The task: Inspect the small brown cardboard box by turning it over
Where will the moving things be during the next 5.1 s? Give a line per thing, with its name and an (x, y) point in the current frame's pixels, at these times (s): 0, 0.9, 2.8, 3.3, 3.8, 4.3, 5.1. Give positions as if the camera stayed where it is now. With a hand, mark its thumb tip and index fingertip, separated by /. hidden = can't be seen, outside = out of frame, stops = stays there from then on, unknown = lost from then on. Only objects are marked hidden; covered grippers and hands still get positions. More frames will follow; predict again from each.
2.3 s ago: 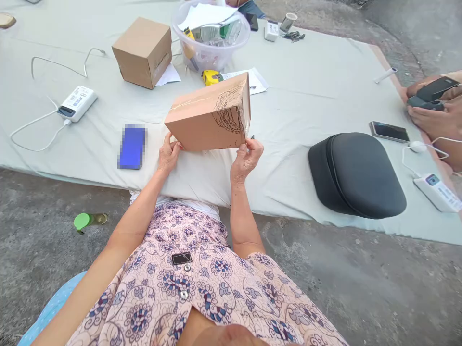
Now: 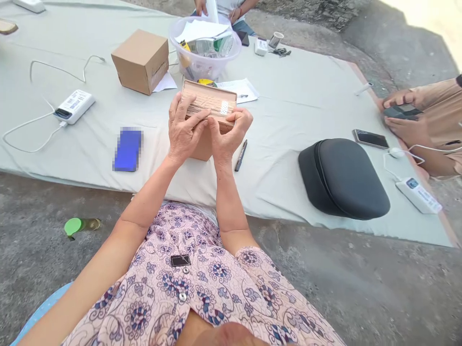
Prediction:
small brown cardboard box with black print: (206, 117) (207, 119) (186, 117) (202, 127) (196, 130) (194, 129) (213, 129)
left hand: (209, 121)/(207, 115) (202, 123)/(204, 116) (161, 129)/(169, 121) unknown
right hand: (214, 119)/(225, 115) (231, 131)/(222, 124) (212, 147)/(210, 148) (230, 149)/(227, 148) (223, 150)/(224, 145) (215, 159)/(216, 152) (241, 154)/(238, 149)

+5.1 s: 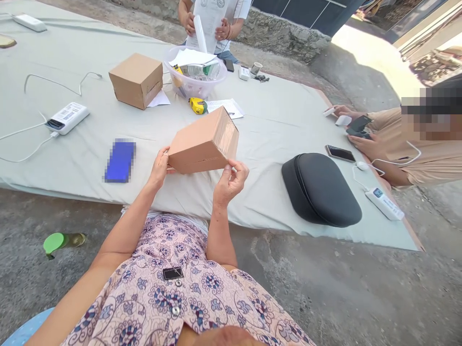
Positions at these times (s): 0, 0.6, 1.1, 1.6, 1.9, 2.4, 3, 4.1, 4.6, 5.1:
small brown cardboard box with black print: (204, 142) (205, 142) (202, 141) (196, 134) (176, 128) (175, 130) (181, 144) (191, 144) (197, 147) (193, 154)
left hand: (168, 154)/(169, 148) (168, 161)/(175, 160) (171, 147)/(167, 133) (198, 154)/(192, 138) (188, 154)/(169, 131) (164, 141)/(145, 133) (154, 139)/(147, 142) (188, 160)/(156, 134) (194, 165)/(163, 139) (175, 151)/(156, 147)
right hand: (230, 166)/(227, 161) (221, 164)/(219, 156) (215, 163)/(226, 151) (199, 164)/(203, 159) (188, 168)/(193, 164) (197, 166)/(202, 162) (202, 168)/(215, 152) (196, 168)/(224, 151) (192, 167)/(228, 150) (211, 164)/(230, 152)

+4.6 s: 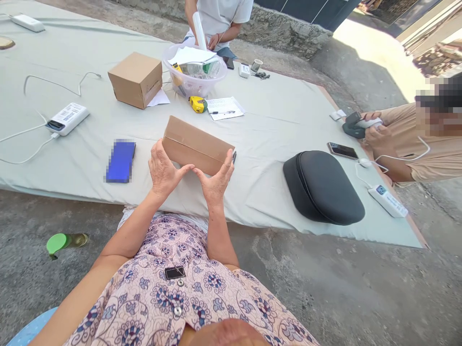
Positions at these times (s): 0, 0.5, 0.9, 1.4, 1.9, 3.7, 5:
small brown cardboard box with black print: (198, 146) (193, 154) (193, 146) (192, 146) (187, 140) (197, 143) (196, 145)
left hand: (195, 165)/(163, 139) (175, 151)/(156, 147) (184, 159)/(159, 144) (194, 163)/(161, 142) (171, 155)/(154, 143) (166, 149)/(158, 154) (188, 161)/(160, 142)
right hand: (193, 167)/(229, 149) (211, 163)/(231, 151) (205, 164)/(220, 163) (197, 164)/(223, 156) (212, 165)/(217, 156) (218, 163)/(214, 165) (209, 164)/(218, 161)

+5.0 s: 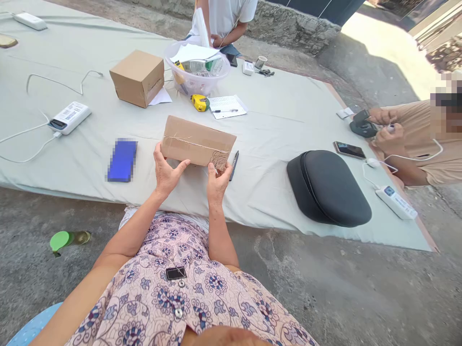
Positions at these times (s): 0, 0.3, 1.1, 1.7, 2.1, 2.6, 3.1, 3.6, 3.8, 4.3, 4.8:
small brown cardboard box with black print: (198, 144) (196, 144) (196, 146) (189, 143) (181, 146) (188, 148) (190, 146) (193, 148) (195, 147) (192, 145) (188, 147)
left hand: (189, 161)/(161, 141) (178, 156)/(162, 143) (184, 158)/(161, 154) (175, 153)/(153, 141) (172, 154)/(141, 128) (178, 155)/(155, 128) (197, 178)/(179, 139) (190, 174)/(192, 155) (190, 172)/(195, 161) (193, 168)/(191, 159) (179, 157)/(181, 148)
right hand: (210, 163)/(220, 160) (214, 164)/(219, 163) (219, 162)/(223, 166) (204, 164)/(215, 159) (199, 168)/(211, 159) (209, 167)/(215, 160) (214, 166)/(218, 169) (208, 166)/(217, 170) (199, 167)/(217, 164) (212, 165)/(213, 163) (213, 167)/(212, 160)

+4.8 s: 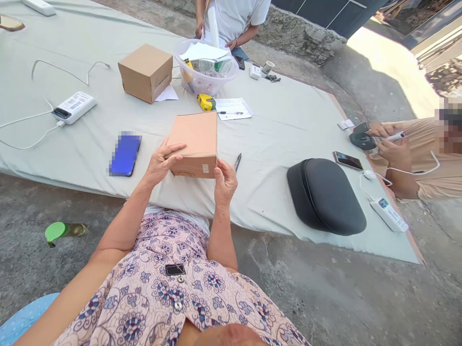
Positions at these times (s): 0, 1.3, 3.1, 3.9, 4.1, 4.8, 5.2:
small brown cardboard box with black print: (193, 145) (209, 143) (186, 139) (201, 140) stops
left hand: (184, 154)/(185, 146) (171, 148)/(180, 144) unknown
right hand: (217, 167)/(215, 160) (199, 176)/(234, 153) (210, 166)/(209, 158) (205, 158)/(214, 140) (208, 158)/(212, 140) (212, 157)/(211, 141) (231, 156)/(233, 147)

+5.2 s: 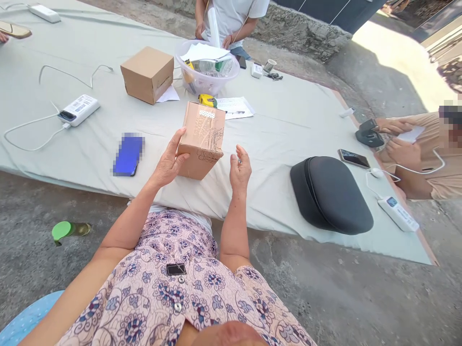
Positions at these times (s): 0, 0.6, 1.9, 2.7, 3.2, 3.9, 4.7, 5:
small brown cardboard box with black print: (201, 139) (204, 135) (203, 135) (206, 130) stops
black marker pen: (235, 166) (233, 165) (225, 183) (231, 168) stops
smartphone with blue screen: (128, 156) (128, 156) (128, 156) (128, 156) (137, 157) (162, 161) (203, 167) (202, 167)
left hand: (188, 155)/(184, 127) (190, 146)/(186, 119) (190, 148)/(186, 120) (121, 142)/(117, 136) (125, 150)/(127, 156) unknown
right hand: (233, 155)/(234, 146) (235, 165)/(231, 161) (225, 178)/(226, 173) (231, 174)/(229, 163) (230, 175)/(228, 163) (238, 173)/(242, 164) (209, 203)/(200, 182) (198, 203)/(198, 190)

